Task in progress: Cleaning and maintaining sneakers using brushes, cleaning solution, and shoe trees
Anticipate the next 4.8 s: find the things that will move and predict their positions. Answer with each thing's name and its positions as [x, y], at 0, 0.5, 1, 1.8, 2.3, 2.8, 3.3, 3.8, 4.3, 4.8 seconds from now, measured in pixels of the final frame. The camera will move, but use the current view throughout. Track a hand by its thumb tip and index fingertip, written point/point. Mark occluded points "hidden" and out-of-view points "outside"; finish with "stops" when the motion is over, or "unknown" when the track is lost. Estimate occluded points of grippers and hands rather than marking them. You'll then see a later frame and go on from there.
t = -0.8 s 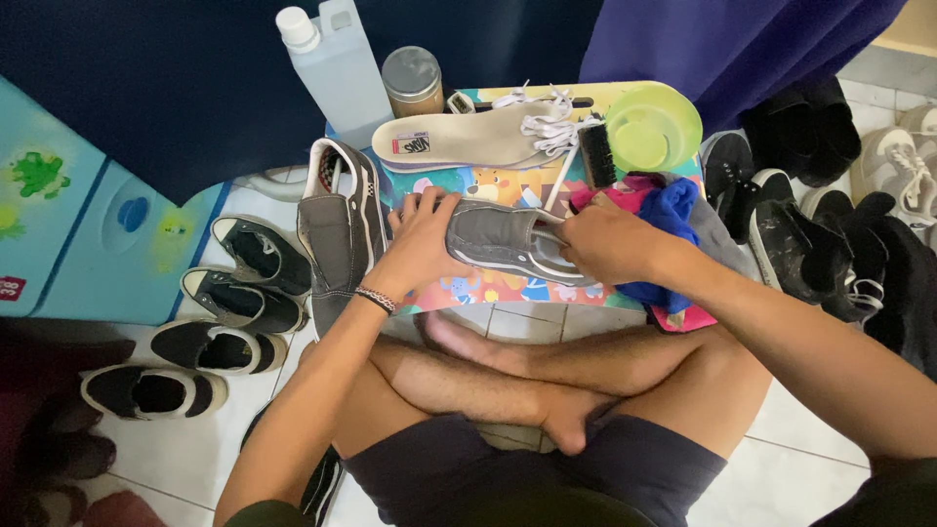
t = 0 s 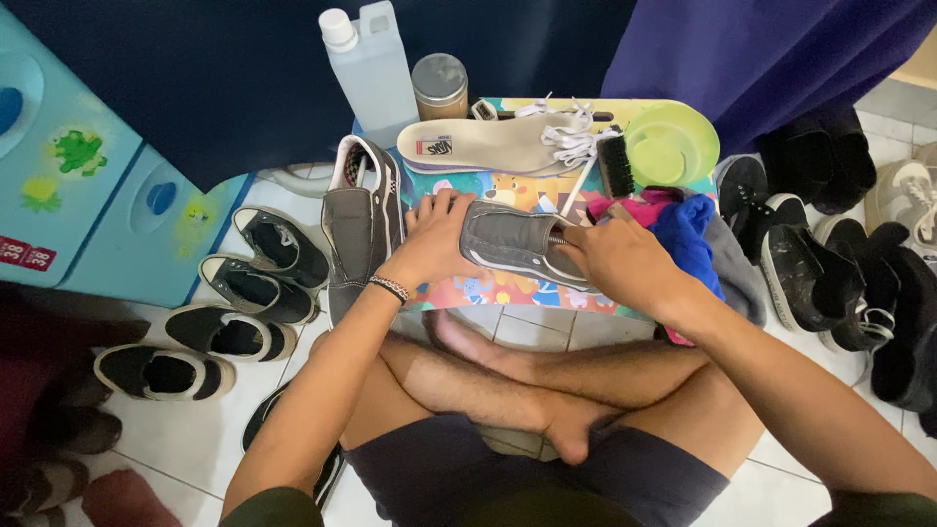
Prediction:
gray sneaker with white stripe: [512, 242] [513, 241] [526, 247] [554, 266] [526, 282] [443, 270] [452, 278] [497, 285] [482, 275] [526, 250]
gray sneaker with white stripe: [362, 227] [362, 227] [362, 227] [362, 227] [362, 227] [362, 227] [363, 238] [381, 246] [360, 242] [379, 224]
left hand: [485, 280]/[473, 200] [487, 281]/[472, 199] [521, 283]/[533, 205] [542, 299]/[525, 270] [501, 316]/[486, 318] [476, 249]/[471, 248] [403, 319]/[320, 282] [417, 326]/[343, 291] [400, 316]/[321, 286] [525, 227]/[491, 205]
right hand: [567, 243]/[569, 249] [559, 256]/[573, 253] [573, 294]/[595, 227] [607, 292]/[637, 257] [551, 271]/[553, 203] [467, 330]/[481, 278] [479, 347]/[491, 297] [538, 357]/[538, 308] [518, 343]/[526, 296] [583, 273]/[568, 237]

